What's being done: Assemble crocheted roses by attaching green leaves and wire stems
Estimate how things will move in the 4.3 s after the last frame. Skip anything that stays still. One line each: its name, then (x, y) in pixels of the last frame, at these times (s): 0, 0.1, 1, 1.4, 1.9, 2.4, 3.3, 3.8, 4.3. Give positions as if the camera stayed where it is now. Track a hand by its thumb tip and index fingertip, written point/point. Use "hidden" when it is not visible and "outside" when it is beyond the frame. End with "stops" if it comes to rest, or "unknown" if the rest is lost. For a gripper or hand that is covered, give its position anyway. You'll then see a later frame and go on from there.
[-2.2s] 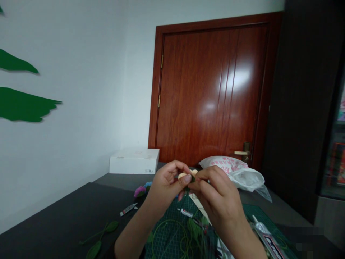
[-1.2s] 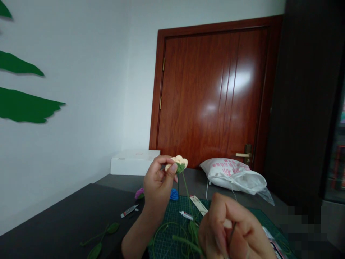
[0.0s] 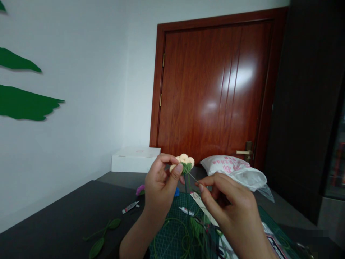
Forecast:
left hand: (183, 166)/(179, 166) (183, 166)/(179, 166) (182, 168)/(187, 164) (183, 169)/(183, 162) (178, 174)/(179, 172) (176, 174)/(178, 171) (177, 174)/(179, 172) (178, 174)/(180, 171) (183, 175)/(185, 175)
right hand: (202, 187)/(199, 192) (202, 187)/(200, 192) (197, 184)/(194, 194) (195, 188)/(192, 195) (194, 190)/(188, 193) (194, 191)/(189, 191) (197, 189)/(192, 191) (197, 188)/(192, 192) (198, 186)/(195, 196)

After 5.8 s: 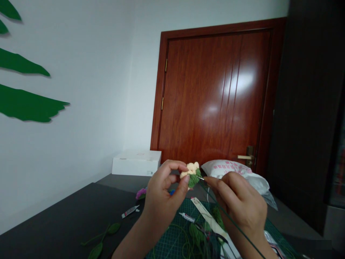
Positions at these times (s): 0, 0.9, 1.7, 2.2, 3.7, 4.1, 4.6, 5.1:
cream crocheted rose with green base and wire stem: (192, 174) (194, 169) (194, 174) (195, 175) (201, 188) (199, 186) (192, 181) (193, 183)
metal needle threaded with green yarn: (202, 178) (203, 179) (202, 181) (205, 181) (209, 184) (206, 183) (201, 178) (193, 179)
left hand: (186, 178)/(187, 173) (186, 178)/(191, 177) (187, 182)/(188, 185) (189, 184)/(190, 187) (200, 189)/(196, 189) (198, 186)/(195, 187) (193, 179)/(187, 173) (195, 182)/(189, 175)
right hand: (215, 184)/(206, 180) (211, 184)/(204, 182) (217, 182)/(207, 183) (221, 184)/(210, 183) (216, 182)/(210, 189) (211, 184)/(209, 192) (207, 186)/(204, 181) (204, 184)/(204, 192)

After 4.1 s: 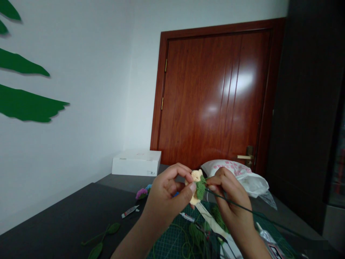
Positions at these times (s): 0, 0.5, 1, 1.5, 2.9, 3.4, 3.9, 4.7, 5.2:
cream crocheted rose with green base and wire stem: (198, 186) (191, 181) (193, 183) (202, 203) (207, 234) (193, 198) (196, 179) (186, 174) (187, 175)
metal needle threaded with green yarn: (205, 183) (200, 178) (192, 179) hidden (250, 164) hidden hidden (201, 183) (200, 183)
left hand: (197, 186)/(194, 187) (193, 180)/(187, 173) (194, 182)/(189, 176) (204, 208)/(201, 190) (207, 239)/(211, 228) (193, 197)/(192, 185) (195, 182)/(194, 169) (187, 176)/(187, 167) (189, 178)/(188, 168)
right hand: (210, 185)/(208, 192) (206, 186)/(203, 181) (203, 185)/(203, 193) (200, 196)/(198, 196) (245, 163)/(242, 177) (202, 181)/(198, 182) (203, 176)/(204, 180) (211, 185)/(208, 189) (208, 188)/(206, 192)

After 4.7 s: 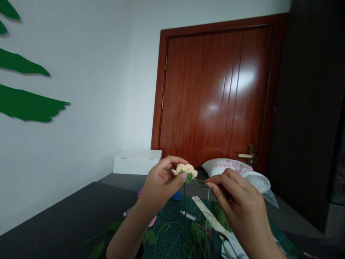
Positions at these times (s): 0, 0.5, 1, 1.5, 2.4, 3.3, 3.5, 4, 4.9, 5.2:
left hand: (187, 174)/(187, 164) (189, 175)/(189, 166) (191, 176)/(191, 167) (192, 176)/(190, 165) (188, 179)/(190, 166) (188, 181)/(190, 167) (189, 182)/(189, 170) (187, 179)/(184, 169) (189, 178)/(187, 167) (191, 184)/(190, 171)
right hand: (212, 182)/(208, 187) (208, 185)/(206, 189) (207, 186)/(205, 189) (205, 186)/(203, 190) (209, 186)/(206, 186) (208, 186)/(206, 187) (209, 186)/(207, 187) (205, 188)/(204, 196) (204, 191)/(204, 198) (203, 190)/(203, 197)

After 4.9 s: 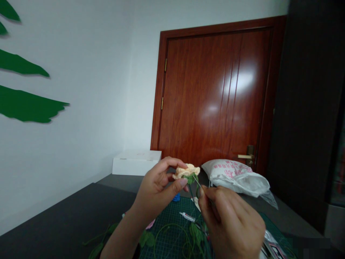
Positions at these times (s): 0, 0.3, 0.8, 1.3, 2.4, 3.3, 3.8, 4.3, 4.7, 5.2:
cream crocheted rose with green base and wire stem: (188, 173) (189, 174) (191, 177) (192, 178) (200, 209) (199, 205) (197, 196) (194, 188) (198, 186) (196, 179)
metal needle threaded with green yarn: (198, 183) (198, 184) (198, 185) (203, 182) (206, 199) (204, 195) (205, 189) (215, 190) (227, 192) (234, 167)
left hand: (188, 180)/(186, 169) (190, 186)/(189, 173) (191, 187)/(188, 176) (192, 187)/(189, 175) (199, 202)/(203, 205) (197, 197)/(198, 197) (196, 188)/(196, 192) (203, 188)/(196, 191) (204, 184)/(197, 188) (198, 177)/(194, 180)
right hand: (203, 193)/(203, 200) (202, 193)/(202, 199) (203, 192)/(203, 202) (211, 184)/(207, 188) (211, 190)/(210, 201) (207, 190)/(206, 201) (210, 179)/(211, 187) (200, 194)/(195, 200) (232, 181)/(226, 195) (226, 183)/(225, 187)

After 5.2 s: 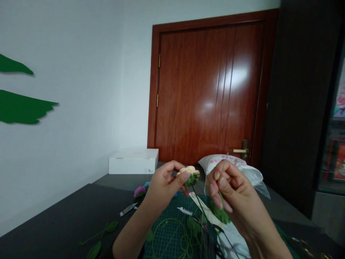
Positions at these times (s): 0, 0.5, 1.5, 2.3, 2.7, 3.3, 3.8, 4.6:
cream crocheted rose with green base and wire stem: (189, 175) (188, 171) (184, 170) (184, 169) (185, 172) (186, 180) (185, 179) (184, 175)
metal needle threaded with green yarn: (225, 161) (210, 174) (195, 179) (194, 178) (194, 176) (194, 178) (193, 178) (191, 176)
left hand: (192, 172)/(188, 175) (186, 168)/(187, 168) (182, 167)/(181, 170) (183, 167)/(183, 169) (184, 170)/(184, 171) (185, 174)/(184, 178) (187, 176)/(184, 176) (182, 170)/(182, 173)
right hand: (217, 177)/(217, 180) (209, 187)/(211, 193) (202, 182)/(199, 188) (200, 182)/(198, 189) (204, 179)/(198, 182) (203, 177)/(198, 182) (201, 178)/(199, 185) (197, 177)/(196, 182)

